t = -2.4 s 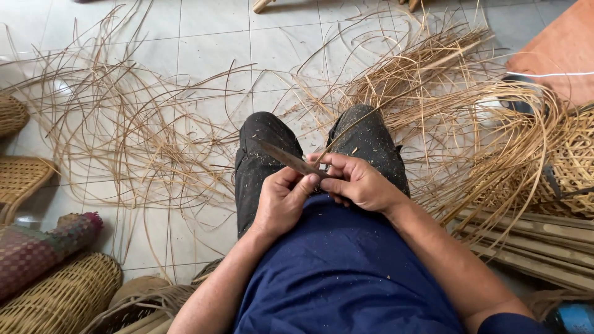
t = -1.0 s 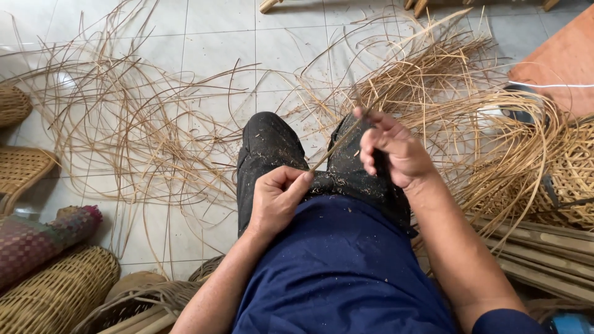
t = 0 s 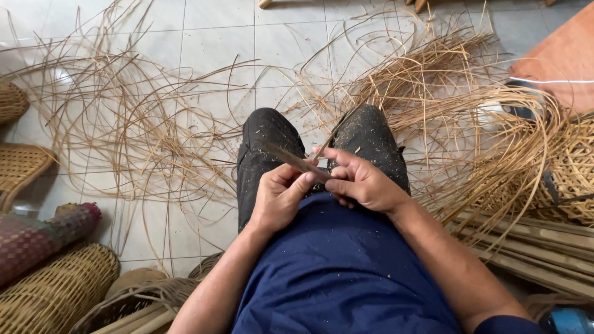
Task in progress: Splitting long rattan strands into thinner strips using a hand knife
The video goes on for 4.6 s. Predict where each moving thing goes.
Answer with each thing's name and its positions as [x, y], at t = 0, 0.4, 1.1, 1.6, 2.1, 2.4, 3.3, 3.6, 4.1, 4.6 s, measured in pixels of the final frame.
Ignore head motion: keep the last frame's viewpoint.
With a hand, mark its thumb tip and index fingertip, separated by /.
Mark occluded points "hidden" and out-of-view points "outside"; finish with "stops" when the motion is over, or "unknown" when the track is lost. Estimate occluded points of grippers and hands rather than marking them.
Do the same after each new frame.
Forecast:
black-handled knife: [312, 170] [311, 166] [331, 166] [330, 145] [312, 170] [349, 142] [315, 163] [317, 175] [306, 169] [299, 172]
long rattan strand: [321, 151] [324, 154] [321, 169] [323, 164] [326, 158] [324, 165] [328, 159] [329, 161] [320, 157] [317, 159]
left hand: [314, 175]/[317, 171] [311, 172]/[309, 175] [304, 184]/[304, 196] [308, 184]/[311, 192] [311, 182]/[312, 191] [307, 183]/[309, 190] [311, 180]/[311, 178] [313, 181]/[315, 187] [308, 177]/[313, 181] [317, 178]/[321, 177]
right hand: [328, 185]/[316, 151] [327, 181]/[316, 149] [342, 169]/[330, 148] [346, 166]/[334, 146] [330, 186]/[314, 163] [349, 164]/[333, 137] [338, 174]/[323, 150] [333, 184]/[316, 161] [324, 182]/[308, 153] [318, 186]/[305, 155]

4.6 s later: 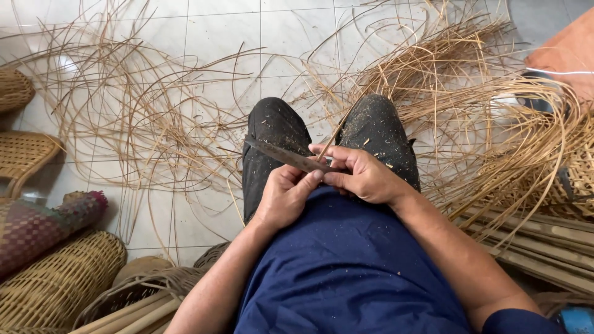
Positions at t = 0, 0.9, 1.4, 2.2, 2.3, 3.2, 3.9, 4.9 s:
black-handled knife: [305, 164] [306, 158] [308, 157] [363, 139] [328, 164] [364, 128] [353, 121] [319, 174]
long rattan strand: [324, 151] [322, 145] [322, 145] [316, 153] [324, 153] [326, 164] [320, 158] [330, 162]
left hand: [324, 171]/[328, 170] [321, 169]/[321, 166] [315, 168]/[320, 175] [302, 172]/[314, 173] [305, 173]/[313, 185] [310, 183]/[321, 188] [302, 181]/[305, 184] [316, 183]/[318, 189]
right hand: [325, 179]/[312, 148] [322, 174]/[320, 128] [319, 171]/[323, 145] [374, 139]/[366, 115] [349, 166]/[338, 141] [372, 146]/[357, 126] [360, 142]/[348, 125] [340, 182]/[326, 162]

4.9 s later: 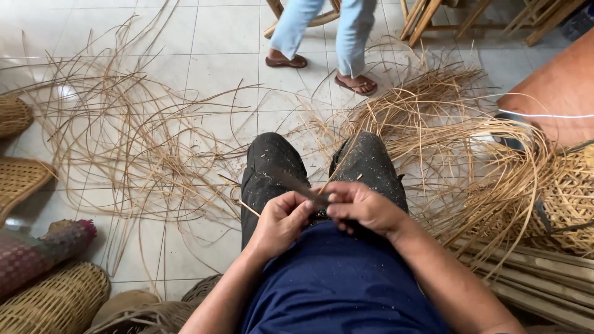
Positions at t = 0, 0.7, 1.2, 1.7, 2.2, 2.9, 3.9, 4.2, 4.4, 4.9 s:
black-handled knife: [314, 197] [346, 173] [310, 199] [318, 200] [316, 193] [306, 188] [306, 190] stops
long rattan strand: [325, 186] [325, 186] [325, 188] [325, 185] [329, 182] [323, 175] [317, 174] [319, 176] [319, 179] [313, 177]
left hand: [311, 206]/[312, 211] [307, 203]/[311, 211] [313, 205]/[317, 207] [315, 208]/[321, 204] [318, 200]/[319, 205] [323, 197]/[328, 196] [311, 201]/[314, 203] [314, 204]/[321, 196] [315, 202]/[320, 191] [313, 201]/[313, 201]
right hand: [334, 205]/[320, 186] [349, 183]/[332, 160] [335, 202]/[318, 181] [337, 207]/[320, 181] [334, 204]/[318, 181] [325, 204]/[314, 170] [318, 205]/[310, 187] [320, 209]/[319, 176] [320, 210]/[319, 173] [315, 205]/[309, 179]

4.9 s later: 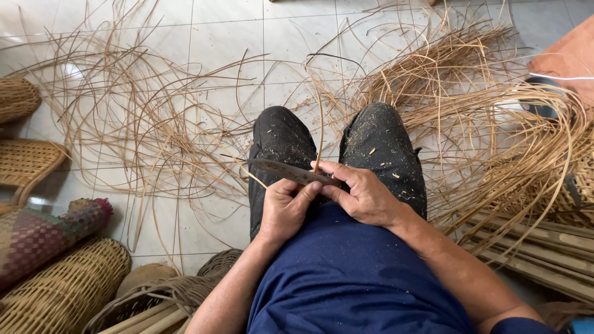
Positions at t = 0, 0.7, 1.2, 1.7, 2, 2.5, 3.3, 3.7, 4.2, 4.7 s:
black-handled knife: [306, 177] [306, 176] [404, 98] [339, 150] [387, 100] [388, 102] [365, 128] [342, 155] [339, 157] [341, 150]
long rattan strand: [317, 161] [317, 159] [320, 152] [322, 166] [318, 157] [315, 159] [317, 173] [318, 176] [318, 173] [320, 168]
left hand: [318, 186]/[318, 185] [312, 182]/[316, 192] [298, 176]/[303, 175] [316, 185]/[321, 183] [298, 181]/[300, 179] [291, 179]/[295, 175] [304, 195]/[303, 198] [305, 201]/[304, 203] [308, 197]/[307, 201] [309, 191]/[308, 193]
right hand: [320, 190]/[313, 164] [322, 190]/[311, 168] [404, 93]/[403, 85] [350, 165]/[333, 142] [391, 120]/[377, 98] [393, 119]/[379, 99] [364, 141]/[350, 120] [349, 161]/[332, 144] [347, 163]/[332, 144] [351, 157]/[331, 137]

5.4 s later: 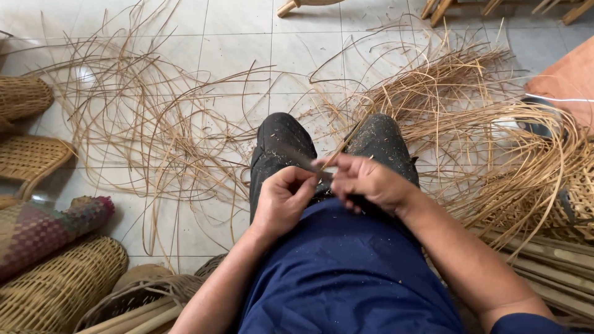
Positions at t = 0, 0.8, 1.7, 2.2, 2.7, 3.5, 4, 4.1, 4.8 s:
black-handled knife: [319, 173] [313, 171] [313, 169] [315, 170] [315, 180] [364, 154] [377, 123] [357, 148] [396, 118]
long rattan strand: [328, 161] [328, 158] [329, 158] [328, 157] [330, 169] [318, 160] [324, 165] [324, 166] [322, 176]
left hand: [316, 182]/[318, 183] [323, 180]/[327, 180] [315, 180]/[320, 183] [316, 180]/[318, 178] [313, 187]/[317, 185] [302, 184]/[306, 184] [308, 188]/[307, 192] [310, 188]/[309, 191] [304, 202]/[304, 202]
right hand: [335, 181]/[318, 162] [330, 186]/[318, 166] [323, 185]/[314, 166] [327, 183]/[315, 160] [340, 184]/[323, 163] [374, 160]/[354, 141] [379, 142]/[367, 117] [357, 167]/[340, 143] [391, 131]/[379, 109]

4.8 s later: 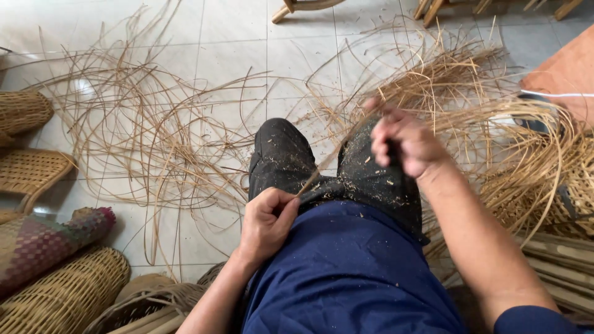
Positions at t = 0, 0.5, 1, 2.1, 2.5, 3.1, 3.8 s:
black-handled knife: [385, 113] [356, 136] [377, 116] [331, 161] [316, 171] [307, 169] [302, 170]
long rattan strand: [314, 175] [310, 180] [305, 179] [314, 171] [324, 161] [317, 154] [316, 155]
left hand: [297, 202]/[297, 202] [298, 205]/[299, 206] [277, 211]/[277, 213] [305, 194]/[307, 193] [311, 187]/[313, 185] [315, 183]/[322, 184] [311, 179]/[316, 173]
right hand: [381, 126]/[368, 105] [357, 153]/[341, 128] [387, 136]/[363, 117] [341, 172]/[325, 151] [329, 184]/[312, 160] [323, 184]/[309, 151] [320, 188]/[309, 148]

